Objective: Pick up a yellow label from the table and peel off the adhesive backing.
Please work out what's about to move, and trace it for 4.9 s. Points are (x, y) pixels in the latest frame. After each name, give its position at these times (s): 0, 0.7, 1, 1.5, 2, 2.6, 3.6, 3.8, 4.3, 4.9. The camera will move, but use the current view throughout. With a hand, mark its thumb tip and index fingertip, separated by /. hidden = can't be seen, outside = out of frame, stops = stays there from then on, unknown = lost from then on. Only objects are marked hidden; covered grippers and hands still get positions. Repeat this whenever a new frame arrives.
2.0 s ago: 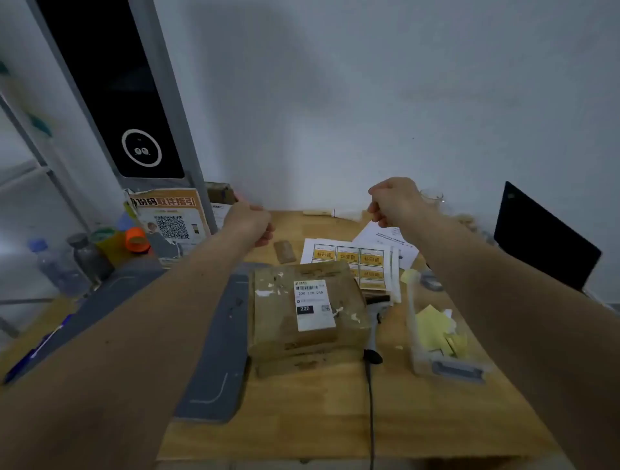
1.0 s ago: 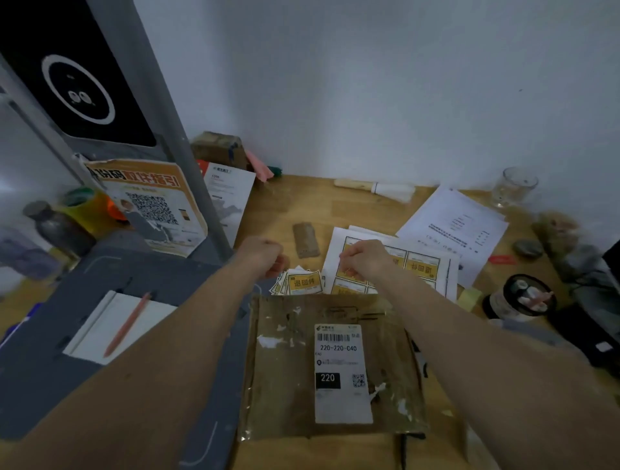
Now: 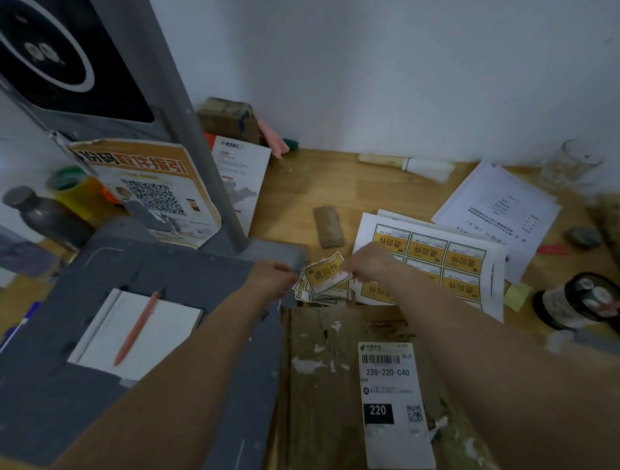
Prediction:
yellow printed label: (326, 273) (382, 253) (407, 259) (485, 252) (457, 285) (465, 306) (476, 282) (477, 283) (486, 288) (482, 272)
left hand: (299, 278)/(295, 278) (363, 252)/(358, 253) (373, 245)/(380, 258) (433, 271)/(443, 281) (451, 281)/(453, 287) (444, 283)/(458, 304) (445, 266)/(452, 275) (449, 268)/(455, 277) (455, 278)/(460, 277) (454, 278)/(450, 281)
right hand: (345, 271)/(349, 278) (411, 249)/(407, 246) (444, 255)/(441, 249) (437, 277)/(439, 262) (452, 293)/(450, 275) (466, 289)/(464, 297) (464, 271)/(465, 287) (463, 270)/(465, 287) (470, 273)/(467, 291) (467, 275)/(458, 296)

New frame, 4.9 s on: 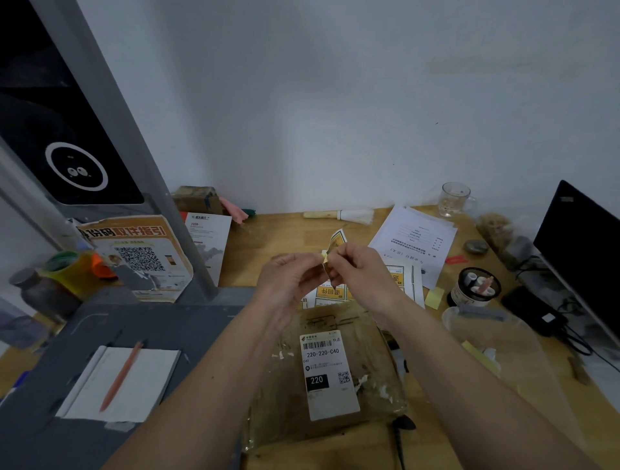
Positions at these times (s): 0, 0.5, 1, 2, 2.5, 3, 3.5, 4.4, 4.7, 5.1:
yellow printed label: (336, 252) (334, 248) (339, 250) (340, 246) (343, 246) (345, 237) (339, 239) (343, 240) (339, 241) (336, 242)
left hand: (325, 259)/(325, 262) (322, 258)/(325, 258) (328, 256)/(327, 260) (328, 258)/(327, 257) (327, 255)/(327, 257) (328, 251)/(331, 253) (321, 248)/(326, 250) (333, 247)/(333, 247) (330, 252)/(330, 250) (321, 247)/(325, 249)
right hand: (331, 256)/(326, 267) (332, 254)/(324, 263) (328, 248)/(327, 259) (335, 253)/(331, 261) (338, 249)/(332, 258) (332, 256)/(336, 261) (332, 253)/(336, 260) (334, 256)/(339, 263) (333, 258)/(346, 264) (332, 245)/(328, 252)

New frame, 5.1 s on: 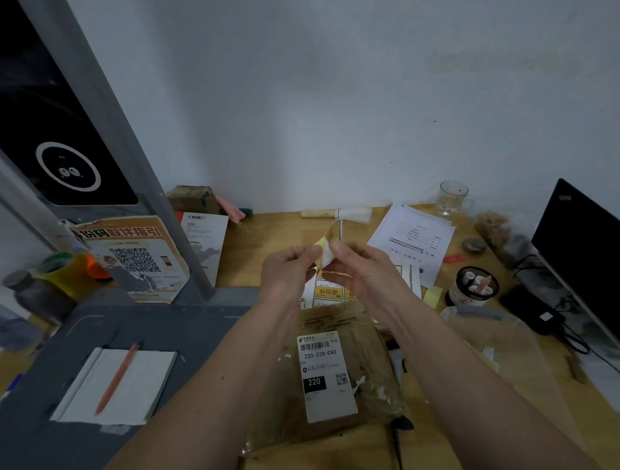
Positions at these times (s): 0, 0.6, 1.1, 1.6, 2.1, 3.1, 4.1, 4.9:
yellow printed label: (332, 243) (337, 244) (338, 243) (334, 246) (336, 241) (345, 237) (340, 237) (331, 247)
right hand: (329, 246)/(325, 253) (331, 253)/(336, 259) (334, 252)/(338, 259) (335, 251)/(338, 258) (336, 243)/(329, 255) (323, 253)/(324, 260) (325, 254)/(337, 258) (330, 255)/(340, 260)

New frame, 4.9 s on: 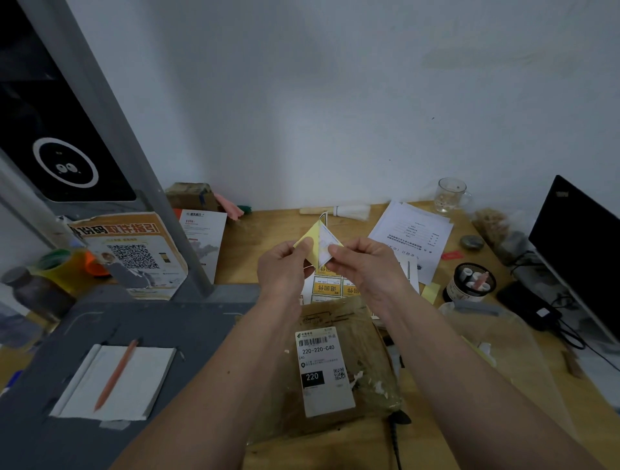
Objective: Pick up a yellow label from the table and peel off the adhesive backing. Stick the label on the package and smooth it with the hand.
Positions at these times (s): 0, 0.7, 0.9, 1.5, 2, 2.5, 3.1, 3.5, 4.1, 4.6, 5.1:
yellow printed label: (328, 242) (330, 242) (329, 242) (332, 244) (332, 246) (333, 247) (343, 246) (367, 249) (501, 274) (504, 311) (387, 284)
pale yellow backing paper: (310, 242) (309, 242) (308, 242) (307, 244) (304, 246) (298, 249) (301, 248) (311, 249) (461, 337) (472, 369) (472, 369)
left hand: (308, 241)/(312, 244) (306, 242)/(308, 245) (304, 241)/(307, 244) (300, 243)/(304, 248) (296, 244)/(301, 251) (288, 246)/(289, 249) (289, 246)/(293, 250) (297, 249)/(299, 252) (471, 327)/(461, 330) (483, 324)/(468, 295) (379, 289)/(377, 287)
right hand: (327, 251)/(338, 255) (333, 251)/(348, 257) (333, 250)/(348, 257) (336, 250)/(352, 254) (340, 251)/(357, 255) (342, 250)/(359, 253) (357, 248)/(369, 252) (384, 251)/(399, 256) (516, 275)/(512, 272) (515, 314)/(514, 312) (382, 287)/(376, 281)

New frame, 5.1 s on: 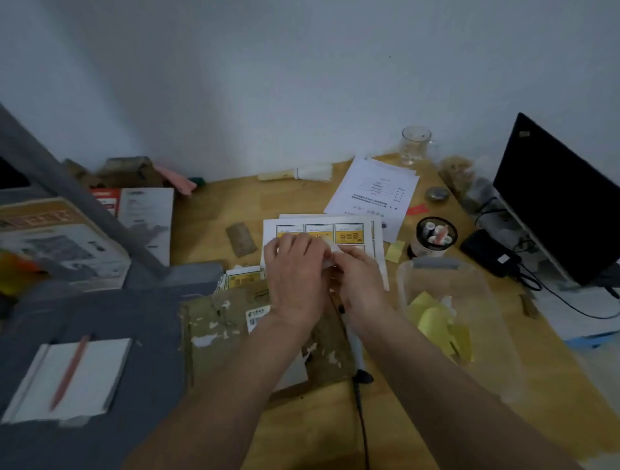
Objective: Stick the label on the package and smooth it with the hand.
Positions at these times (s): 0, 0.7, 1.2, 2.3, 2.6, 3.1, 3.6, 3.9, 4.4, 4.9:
yellow printed label: (332, 253) (240, 276) (196, 301) (214, 319) (212, 321) (217, 319) (219, 317) (221, 316) (218, 321) (213, 322)
left hand: (325, 258)/(322, 257) (233, 269)/(222, 280) (168, 298)/(178, 306) (193, 313)/(183, 322) (193, 321)/(177, 327) (191, 317)/(159, 297) (218, 321)/(165, 302) (199, 297)/(156, 293) (216, 334)/(167, 317) (210, 347)/(192, 309)
right hand: (328, 257)/(320, 250) (242, 252)/(260, 256) (218, 299)/(216, 299) (235, 312)/(239, 310) (228, 316)/(247, 296) (233, 324)/(266, 255) (231, 289)/(262, 244) (225, 300)/(257, 254) (238, 330)/(260, 258) (217, 366)/(231, 324)

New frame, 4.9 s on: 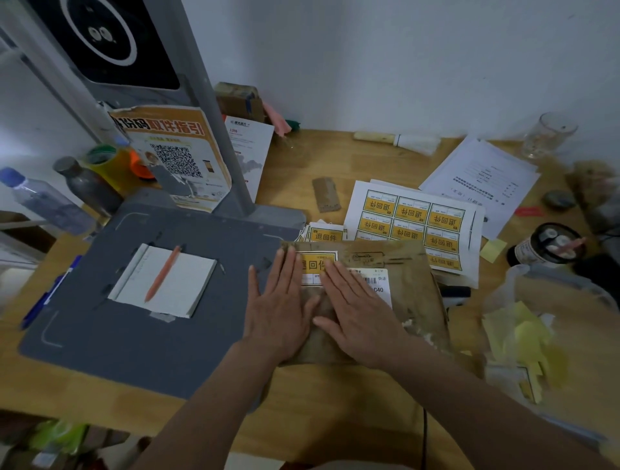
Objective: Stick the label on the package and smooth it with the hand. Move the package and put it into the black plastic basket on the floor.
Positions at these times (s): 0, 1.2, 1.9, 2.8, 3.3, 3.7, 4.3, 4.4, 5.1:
brown taped cardboard package: (360, 305) (360, 306) (472, 252) hidden hidden hidden hidden hidden hidden
yellow printed label: (316, 268) (314, 270) (439, 173) hidden hidden hidden hidden hidden hidden
left hand: (316, 292)/(296, 251) (287, 269)/(288, 282) (392, 163)/(393, 191) unknown
right hand: (315, 311)/(326, 276) (433, 279)/(449, 273) (568, 288)/(558, 290) unknown

